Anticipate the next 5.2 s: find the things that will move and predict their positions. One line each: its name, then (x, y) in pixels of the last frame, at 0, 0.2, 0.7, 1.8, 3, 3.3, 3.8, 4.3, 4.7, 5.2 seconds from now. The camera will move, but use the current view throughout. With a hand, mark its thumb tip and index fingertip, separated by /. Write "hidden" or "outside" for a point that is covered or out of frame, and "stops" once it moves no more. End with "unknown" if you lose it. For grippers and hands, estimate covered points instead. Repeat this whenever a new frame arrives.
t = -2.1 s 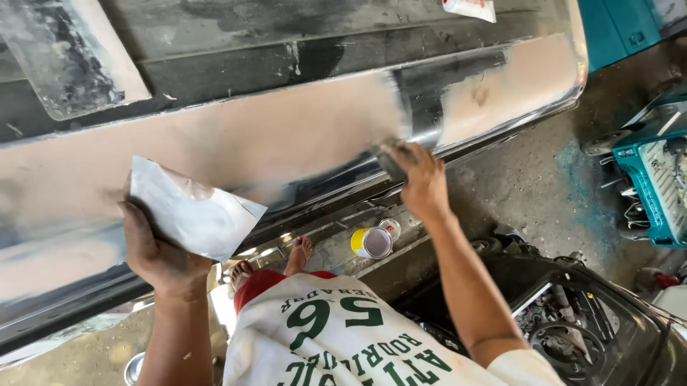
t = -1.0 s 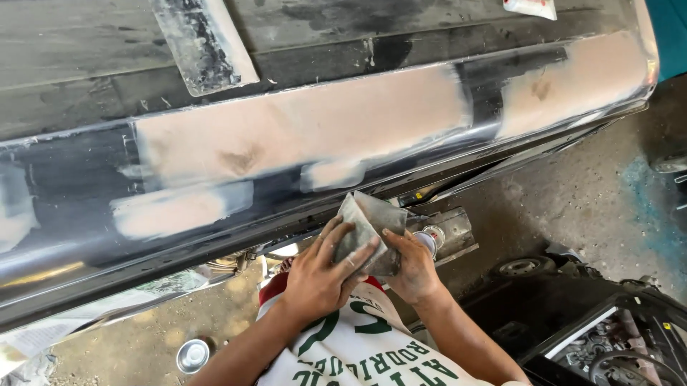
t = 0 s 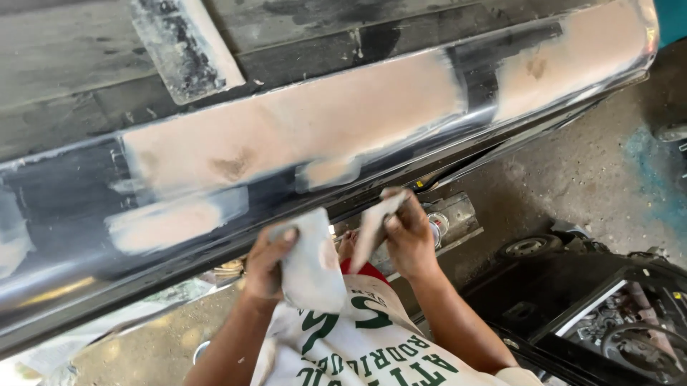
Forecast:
wide metal putty spreader: (311, 263) (350, 276) (317, 190) (197, 155) (204, 158) (196, 157) (198, 158) (194, 154) (196, 151) (192, 144)
smaller metal putty spreader: (374, 227) (380, 212) (404, 210) (375, 175) (396, 159) (405, 146) (429, 145) (443, 122) (431, 146) (372, 169)
left hand: (298, 237)/(304, 231) (359, 241)/(362, 246) (293, 180)/(308, 151) (175, 172)/(158, 144) (183, 176)/(175, 156) (178, 176)/(164, 155) (180, 178)/(165, 158) (173, 173)/(166, 157) (175, 171)/(163, 149) (169, 158)/(154, 132)
right hand: (387, 218)/(383, 192) (389, 209)/(378, 167) (408, 215)/(397, 199) (381, 174)/(385, 172) (400, 154)/(405, 155) (410, 139)/(418, 140) (432, 139)/(435, 139) (446, 114)/(446, 116) (431, 142)/(430, 144) (369, 171)/(383, 169)

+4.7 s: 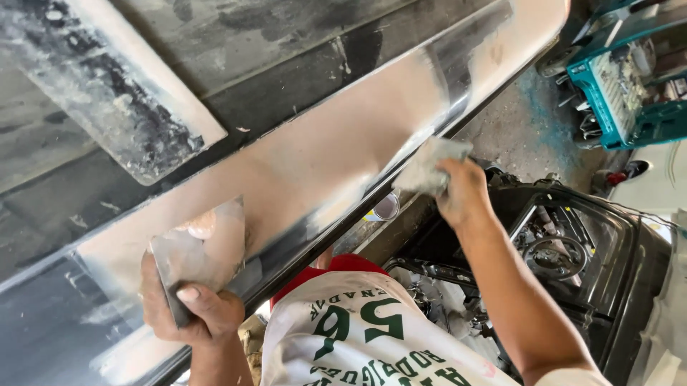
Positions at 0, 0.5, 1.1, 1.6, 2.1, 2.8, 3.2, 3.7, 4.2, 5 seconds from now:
wide metal putty spreader: (200, 252) (202, 255) (318, 280) (197, 260) (148, 253) (197, 258) (182, 247) (209, 256) (341, 265) (195, 267)
smaller metal putty spreader: (432, 166) (380, 201) (414, 295) (441, 137) (433, 177) (426, 184) (442, 146) (382, 196) (401, 282) (384, 205)
left hand: (185, 291)/(153, 262) (184, 289)/(146, 256) (280, 295)/(264, 283) (199, 266)/(170, 301) (111, 305)/(74, 284) (198, 256)/(170, 299) (139, 287)/(108, 260) (163, 289)/(153, 243) (307, 264)/(313, 240) (145, 301)/(131, 261)
right hand: (433, 164)/(429, 163) (382, 209)/(387, 196) (404, 296)/(388, 300) (456, 151)/(444, 126) (452, 184)/(434, 163) (436, 186)/(422, 172) (448, 160)/(437, 133) (395, 203)/(383, 182) (391, 285)/(373, 286) (399, 214)/(379, 194)

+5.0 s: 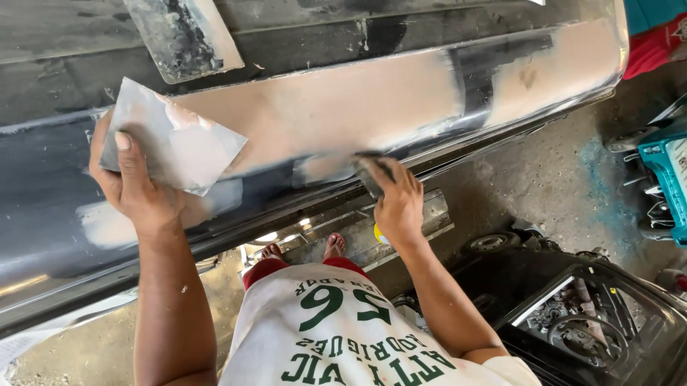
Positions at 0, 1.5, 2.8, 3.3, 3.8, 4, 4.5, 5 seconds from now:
wide metal putty spreader: (174, 139) (236, 207) (215, 141) (168, 143) (196, 167) (331, 241) (386, 217) (187, 152)
smaller metal putty spreader: (371, 175) (420, 146) (422, 156) (423, 154) (454, 163) (479, 207) (416, 199) (479, 119)
left hand: (123, 141)/(125, 113) (193, 188)/(215, 180) (212, 136)/(188, 128) (135, 132)/(135, 116) (170, 150)/(181, 134) (317, 212)/(319, 208) (380, 182)/(379, 186) (139, 123)/(139, 113)
right hand: (387, 191)/(366, 159) (427, 170)/(422, 142) (414, 163)/(429, 146) (411, 157)/(432, 141) (454, 170)/(460, 146) (497, 212)/(486, 179) (422, 213)/(421, 177) (486, 142)/(483, 113)

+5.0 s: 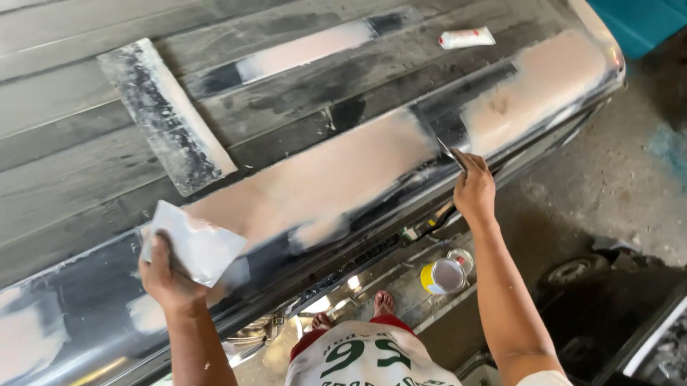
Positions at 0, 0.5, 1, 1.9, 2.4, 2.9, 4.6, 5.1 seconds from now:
wide metal putty spreader: (195, 244) (203, 240) (196, 246) (238, 270) (307, 284) (344, 286) hidden (474, 252)
smaller metal putty spreader: (452, 155) (411, 190) (436, 160) (334, 269) (337, 225) (374, 277) (465, 201) (573, 220)
left hand: (156, 231)/(158, 224) (166, 238)/(176, 233) (159, 243)/(166, 240) (207, 284)/(223, 259) (329, 296)/(295, 262) (324, 284)/(323, 260) unknown
right hand: (466, 174)/(453, 149) (429, 208)/(409, 185) (455, 177)/(430, 153) (344, 264)/(340, 258) (340, 252)/(337, 219) (393, 283)/(390, 289) (479, 187)/(462, 186) (618, 229)/(570, 222)

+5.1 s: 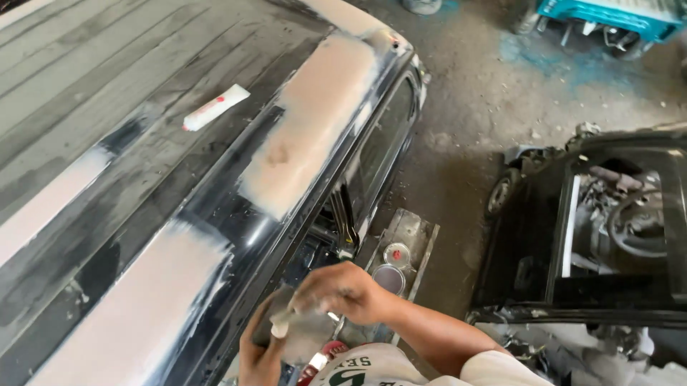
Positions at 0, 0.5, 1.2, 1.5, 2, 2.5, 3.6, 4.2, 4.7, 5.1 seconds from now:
wide metal putty spreader: (301, 330) (271, 314) (333, 374) outside (347, 337) (350, 358) outside outside (338, 325) (284, 308)
smaller metal putty spreader: (288, 315) (341, 291) outside outside outside outside outside outside (357, 342) (318, 372)
left hand: (279, 319)/(276, 304) (263, 346)/(244, 317) (330, 373)/(338, 348) (314, 376)/(320, 357) (336, 336)/(344, 321) (351, 353)/(350, 317) outside/(385, 332) outside/(374, 332) (338, 365)/(351, 286) (257, 344)/(293, 263)
right hand: (329, 303)/(300, 308) (352, 298)/(344, 288) outside outside outside outside outside outside (346, 344)/(349, 313) (312, 364)/(303, 335)

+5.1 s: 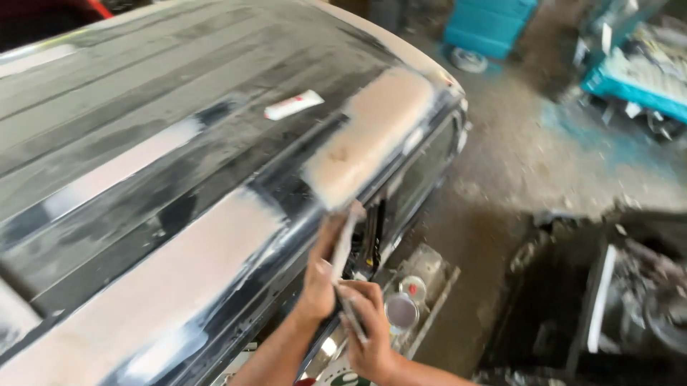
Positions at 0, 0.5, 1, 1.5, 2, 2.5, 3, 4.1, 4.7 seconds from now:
wide metal putty spreader: (343, 244) (295, 287) (208, 310) (175, 350) (179, 340) (212, 338) (165, 332) (221, 305) (246, 325)
smaller metal putty spreader: (352, 317) (385, 228) (285, 309) (246, 332) (231, 313) (294, 278) outside (233, 318) (325, 251)
left hand: (321, 262)/(354, 215) (294, 300)/(300, 293) (218, 322)/(220, 294) (148, 347)/(156, 316) (167, 353)/(185, 299) (190, 328)/(186, 307) (130, 314)/(176, 287) (207, 294)/(222, 260) (253, 342)/(256, 316)
right hand: (348, 310)/(345, 283) (383, 214)/(391, 186) (285, 286)/(272, 259) (243, 350)/(231, 314) (227, 331)/(224, 303) (289, 293)/(291, 276) outside (229, 335)/(227, 296) (306, 259)/(354, 217)

